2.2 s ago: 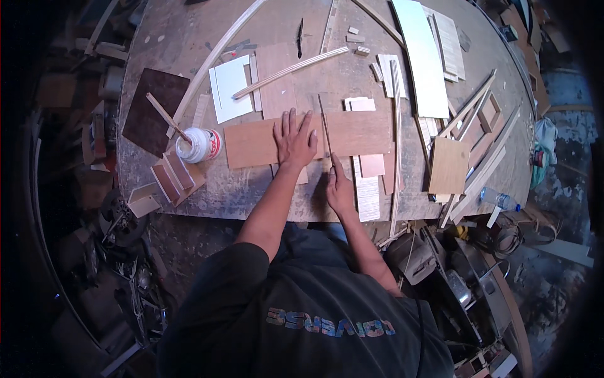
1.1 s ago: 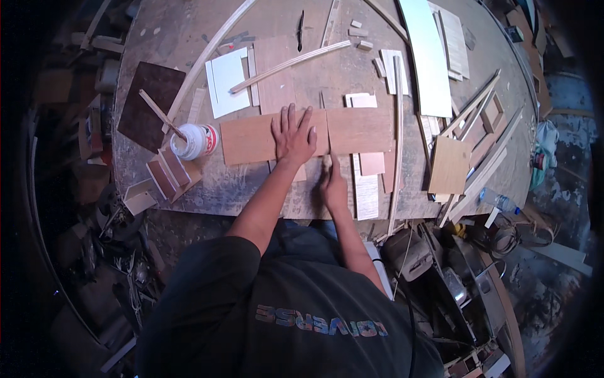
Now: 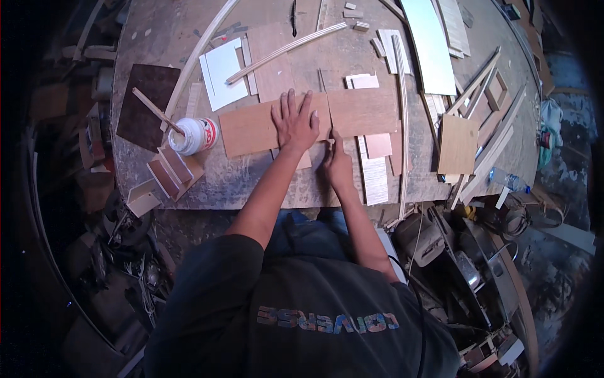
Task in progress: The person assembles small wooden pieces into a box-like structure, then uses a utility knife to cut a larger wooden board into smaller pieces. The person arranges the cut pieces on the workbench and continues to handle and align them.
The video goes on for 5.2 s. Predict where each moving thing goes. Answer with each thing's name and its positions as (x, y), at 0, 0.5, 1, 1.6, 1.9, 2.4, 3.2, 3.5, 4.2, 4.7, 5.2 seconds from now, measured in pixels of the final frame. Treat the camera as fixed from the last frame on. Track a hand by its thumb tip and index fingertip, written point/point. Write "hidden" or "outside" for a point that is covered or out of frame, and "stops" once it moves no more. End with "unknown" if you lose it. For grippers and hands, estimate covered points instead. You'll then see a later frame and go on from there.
long thin hand file: (327, 112) (331, 126) (330, 124) (328, 113) (331, 116) (329, 120) (334, 141) (333, 138) (330, 120) (334, 139) (328, 109)
right hand: (331, 150)/(336, 129) (335, 167)/(340, 147) (335, 166)/(338, 146) (334, 159)/(337, 137) (337, 161)/(341, 141) (334, 159)/(338, 136) (336, 174)/(340, 153) (337, 168)/(339, 147) (335, 162)/(338, 141) (336, 163)/(340, 144) (333, 151)/(336, 132)

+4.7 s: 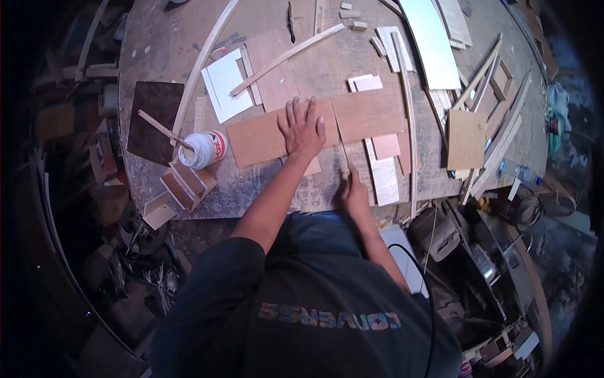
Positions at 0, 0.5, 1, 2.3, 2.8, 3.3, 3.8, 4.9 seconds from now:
long thin hand file: (342, 143) (333, 113) (337, 125) (334, 114) (332, 111) (340, 136) (340, 140) (332, 111)
right hand: (346, 166)/(347, 147) (341, 155)/(344, 136) (345, 165)/(347, 145) (342, 156)/(344, 136) (341, 150)/(341, 131) (346, 162)/(347, 143) (345, 179)/(347, 161) (340, 150)/(341, 131)

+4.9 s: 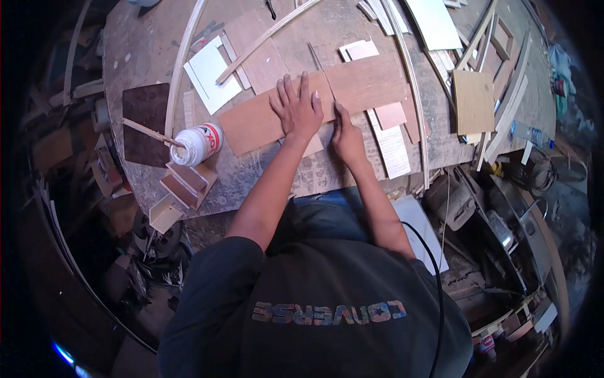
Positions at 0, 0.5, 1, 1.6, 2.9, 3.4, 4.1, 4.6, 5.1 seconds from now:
long thin hand file: (327, 83) (332, 89) (340, 115) (335, 105) (340, 113) (330, 90) (341, 116) (340, 113) (332, 92)
right hand: (341, 123)/(340, 103) (345, 132)/(344, 112) (349, 144)/(349, 125) (347, 146)/(348, 126) (348, 148)/(347, 127) (345, 134)/(345, 114) (351, 147)/(350, 128) (351, 152)/(351, 133) (344, 133)/(344, 114)

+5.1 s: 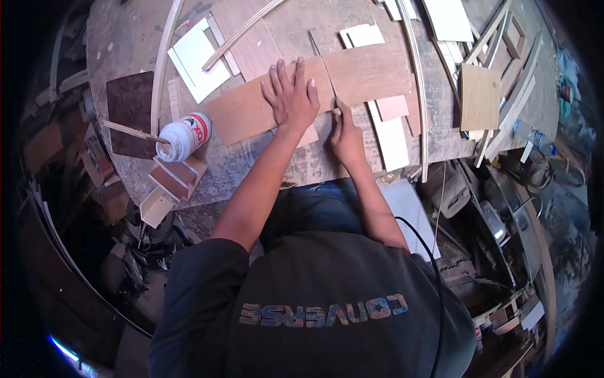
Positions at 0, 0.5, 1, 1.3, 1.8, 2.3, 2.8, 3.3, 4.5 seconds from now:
long thin hand file: (329, 78) (329, 80) (338, 107) (336, 99) (338, 113) (334, 96) (332, 90) (330, 84) (339, 115)
right hand: (341, 123)/(342, 103) (340, 124)/(341, 103) (348, 139)/(349, 120) (344, 140)/(346, 120) (346, 148)/(347, 128) (344, 144)/(345, 124) (341, 137)/(342, 116) (340, 130)/(340, 109) (344, 156)/(347, 138)

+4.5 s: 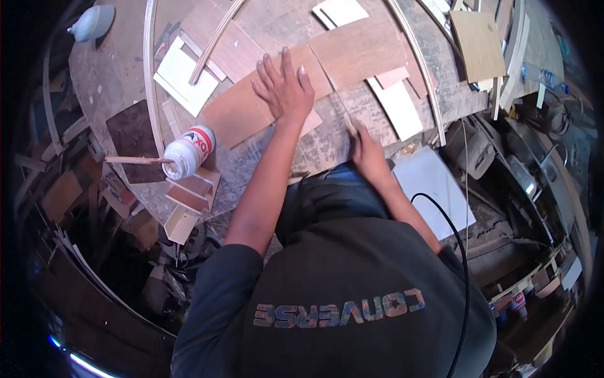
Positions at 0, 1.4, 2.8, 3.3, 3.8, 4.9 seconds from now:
long brown plywood board: (304, 77) (306, 78) (301, 75) (289, 66) (300, 84) (291, 59)
long thin hand file: (336, 93) (331, 86) (399, 95) (408, 70) (404, 61) (335, 71)
left hand: (303, 74)/(284, 52) (304, 73)/(285, 51) (314, 75)/(288, 46) (296, 60)/(284, 51) (311, 104)/(310, 91) (284, 45)/(275, 31)
right hand: (353, 134)/(350, 114) (346, 128)/(345, 107) (402, 148)/(417, 122) (407, 124)/(411, 103) (404, 116)/(404, 99) (359, 112)/(361, 107)

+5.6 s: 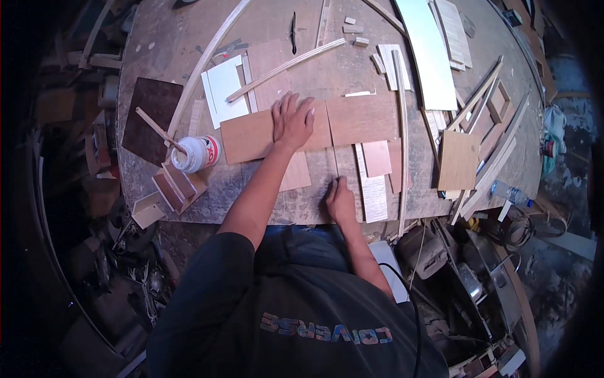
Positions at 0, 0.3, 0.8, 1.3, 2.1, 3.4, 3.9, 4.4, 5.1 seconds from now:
long thin hand file: (333, 146) (329, 130) (333, 146) (332, 139) (329, 130) (331, 128) (333, 149) (330, 134) (329, 126)
right hand: (334, 183)/(337, 183) (331, 169)/(335, 168) (335, 187)/(338, 187) (334, 177)/(338, 176) (331, 168)/(335, 165) (331, 164)/(335, 164) (334, 181)/(336, 179) (331, 169)/(334, 169) (331, 165)/(335, 165)

